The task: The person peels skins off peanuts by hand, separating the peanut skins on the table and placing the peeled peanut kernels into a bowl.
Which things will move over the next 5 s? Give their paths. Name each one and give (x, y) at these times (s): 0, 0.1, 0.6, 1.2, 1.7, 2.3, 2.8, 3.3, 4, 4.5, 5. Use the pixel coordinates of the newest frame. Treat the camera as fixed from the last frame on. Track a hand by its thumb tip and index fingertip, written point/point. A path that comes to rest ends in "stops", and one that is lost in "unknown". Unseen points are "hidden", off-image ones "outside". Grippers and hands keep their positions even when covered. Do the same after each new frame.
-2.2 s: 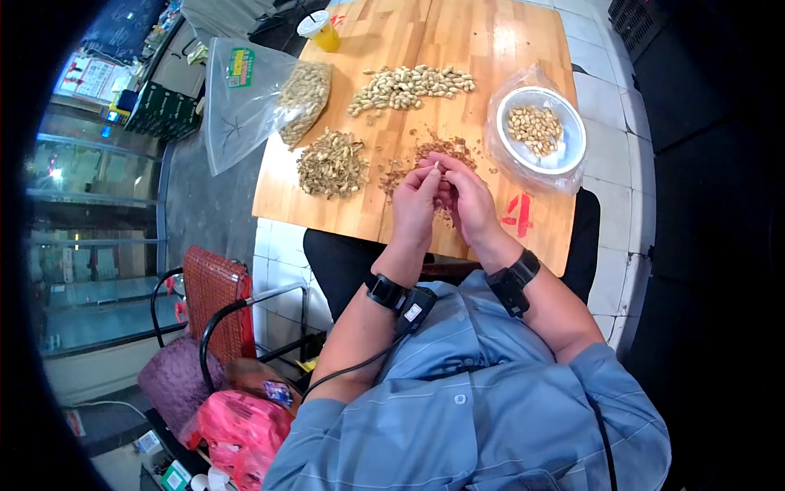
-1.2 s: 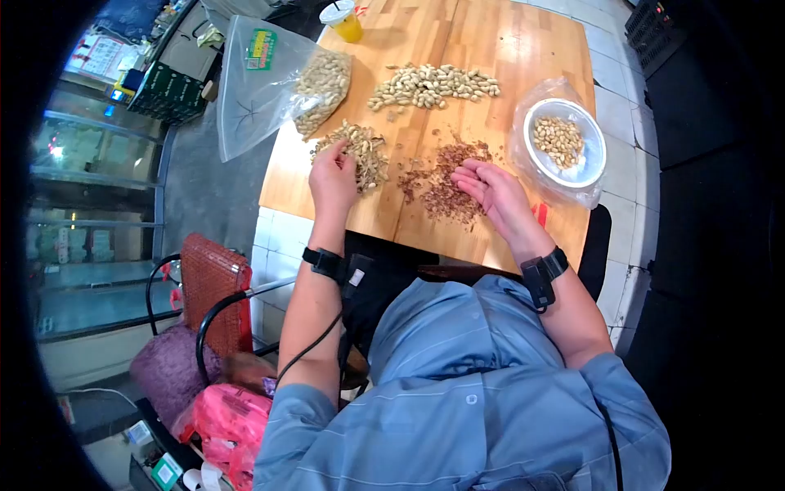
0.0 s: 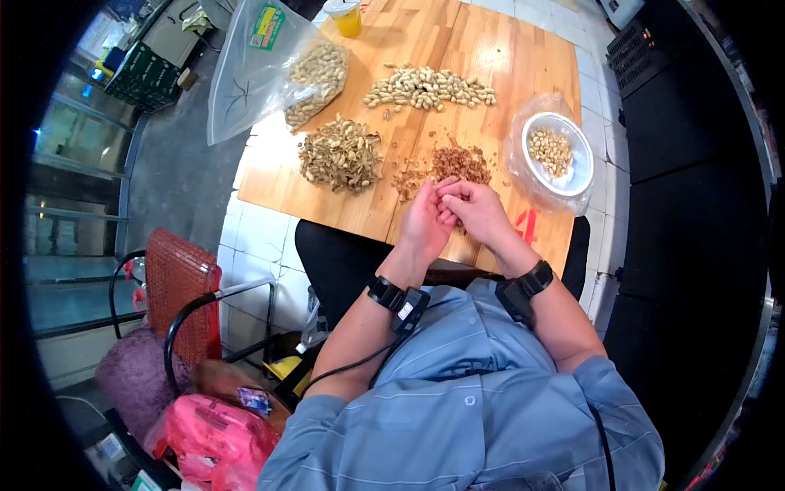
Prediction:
peanut kernel: hidden hidden hidden hidden hidden hidden hidden (436, 194) (442, 194) (445, 194) (492, 167)
left hand: (427, 180)/(456, 178) (425, 180)/(454, 178) (422, 183)/(452, 177) (418, 183)/(447, 179) (414, 182)/(446, 179) (414, 182)/(447, 179) (415, 182)/(449, 179) (406, 179)/(441, 172) (404, 178)/(444, 170) stops
right hand: (444, 198)/(437, 195) (443, 196)/(437, 195) (441, 191)/(438, 195) (461, 183)/(449, 178) (447, 196)/(439, 198) (436, 208)/(430, 204) (438, 204)/(435, 205) (456, 187)/(450, 179) (442, 200)/(448, 194) (449, 192)/(450, 193) (458, 196)/(449, 183)

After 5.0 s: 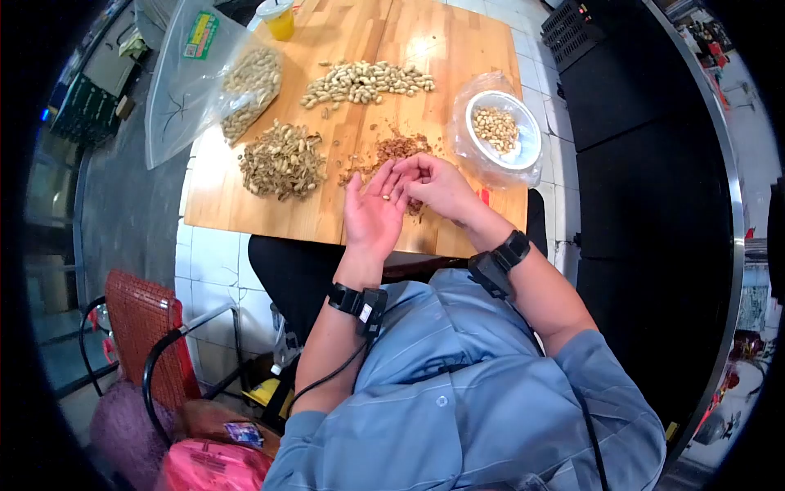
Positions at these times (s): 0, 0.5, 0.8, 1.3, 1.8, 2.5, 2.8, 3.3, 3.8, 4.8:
peanut kernel: (439, 150) (478, 122) hidden hidden hidden hidden hidden hidden hidden hidden
peanut pod: hidden hidden hidden hidden hidden hidden hidden hidden (374, 116) (395, 161)
left hand: (354, 172)/(395, 162) (356, 173)/(395, 161) (356, 173)/(395, 160) (359, 174)/(397, 163) (335, 166)/(362, 151) (299, 143)/(307, 125) (315, 157)/(326, 134) (335, 171)/(341, 155) (355, 161)/(356, 150) (391, 170)/(389, 156)
right hand: (409, 184)/(397, 173) (485, 130)/(475, 114) (426, 168)/(427, 163) (388, 207)/(393, 200) (391, 186)/(385, 185) (452, 136)/(446, 131) (487, 112)/(486, 105) (375, 102)/(383, 95) (375, 116)/(375, 115) (407, 159)/(401, 153)

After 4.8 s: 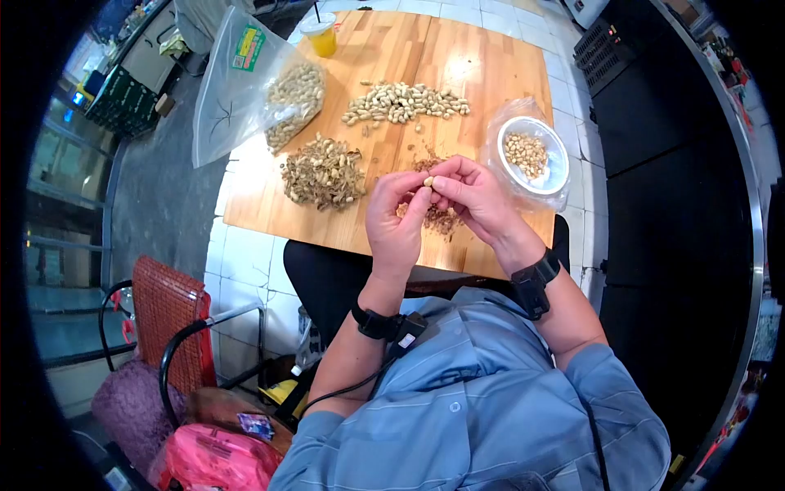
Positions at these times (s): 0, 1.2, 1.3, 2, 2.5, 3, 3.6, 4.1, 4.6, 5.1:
peanut pod: (429, 182) (440, 186) (441, 188) (439, 190) hidden hidden (437, 196) (437, 189) (432, 190) (419, 203)
left hand: (425, 190)/(424, 177) (436, 190)/(438, 188) (435, 192)/(437, 190) (438, 194)/(446, 195) (430, 197)/(437, 194) (437, 196)/(441, 192) (438, 202)/(437, 199) (438, 197)/(442, 195) (417, 187)/(432, 183) (401, 186)/(419, 177)
right hand: (440, 180)/(435, 175) (449, 184)/(445, 185) (448, 186)/(444, 186) (449, 186)/(439, 190) (425, 186)/(409, 195) (440, 182)/(431, 184) (445, 188)/(444, 205) (446, 182)/(442, 201) (444, 187)/(433, 194) (424, 206)/(421, 200)

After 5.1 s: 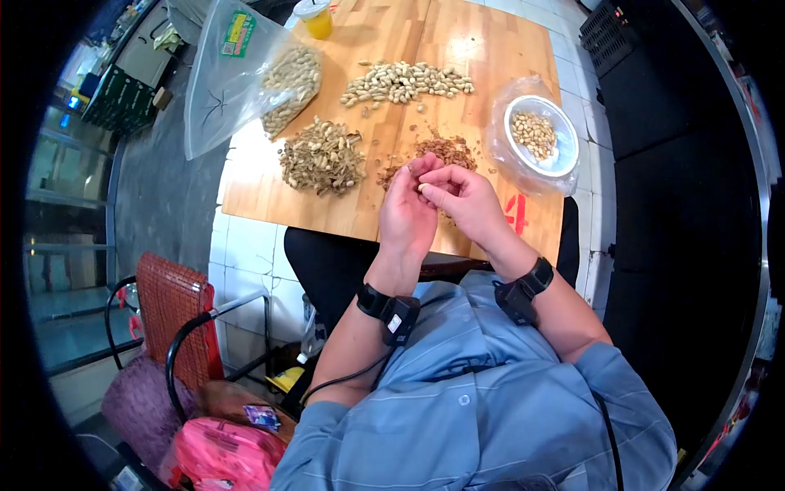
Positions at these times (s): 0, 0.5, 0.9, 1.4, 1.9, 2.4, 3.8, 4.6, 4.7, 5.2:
peanut pod: (422, 187) (421, 192) (422, 207) (419, 203) (417, 203) hidden hidden hidden hidden hidden
peanut kernel: hidden hidden hidden hidden hidden hidden hidden (448, 188) (452, 186) (521, 126)
left hand: (402, 168)/(421, 159) (402, 170)/(420, 162) (403, 174)/(419, 168) (401, 174)/(416, 167) (399, 173)/(414, 169) (395, 168)/(411, 163) (358, 155)/(355, 140) (409, 168)/(440, 152) (413, 165)/(444, 149) (494, 82)/(524, 88)
right hand: (427, 189)/(424, 183) (425, 197)/(429, 192) (421, 211)/(429, 204) (421, 209)/(430, 201) (418, 207)/(425, 200) (423, 185)/(424, 186) (435, 174)/(435, 184) (455, 156)/(450, 166) (470, 156)/(465, 163) (478, 183)/(469, 179)

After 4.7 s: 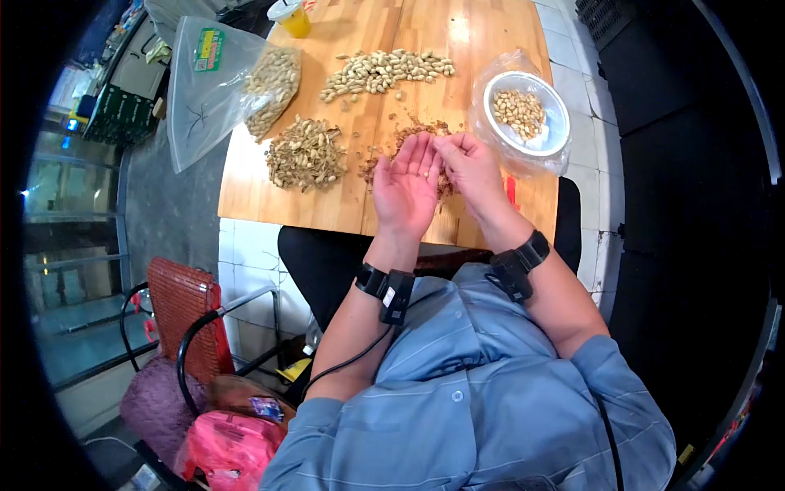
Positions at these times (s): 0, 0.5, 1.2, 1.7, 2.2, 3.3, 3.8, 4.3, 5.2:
peanut kernel: (426, 174) (493, 105) hidden hidden hidden hidden hidden hidden hidden
left hand: (384, 156)/(414, 136) (454, 62)/(494, 64) (443, 132)/(443, 124) (406, 164)/(413, 159) (391, 168)/(394, 160) (381, 164)/(386, 160) (318, 146)/(315, 144) (423, 163)/(416, 150) (426, 174)/(428, 168)
right hand: (440, 142)/(437, 150) (459, 168)/(449, 164) (454, 139)/(443, 146) (407, 153)/(401, 145) (396, 158)/(398, 172) (397, 161)/(395, 166) (410, 150)/(410, 159) (422, 146)/(416, 154) (430, 161)/(430, 171)

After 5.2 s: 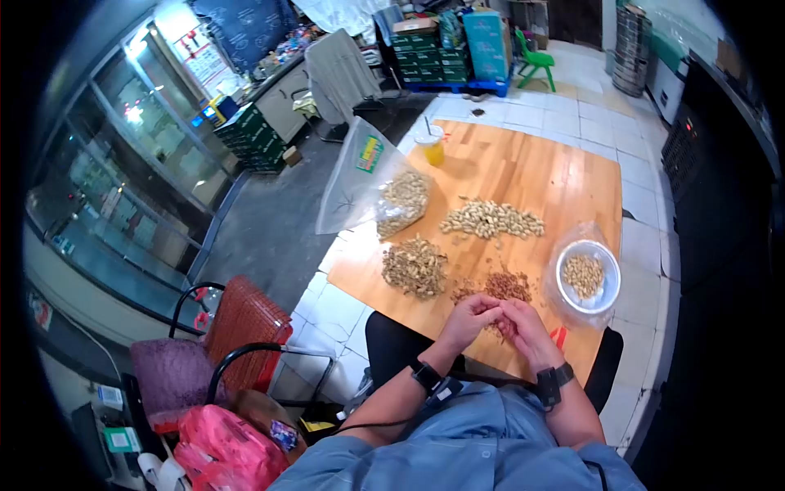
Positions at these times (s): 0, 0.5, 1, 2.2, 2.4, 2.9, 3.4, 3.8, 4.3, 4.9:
left hand: (499, 311)/(502, 307) (496, 308)/(499, 305) (494, 306)/(497, 304) (501, 316)/(498, 312) (498, 316)/(496, 313) (497, 319)/(494, 317) (497, 318)/(494, 317) (487, 311)/(485, 308) (469, 290)/(467, 281) (501, 312)/(501, 306)

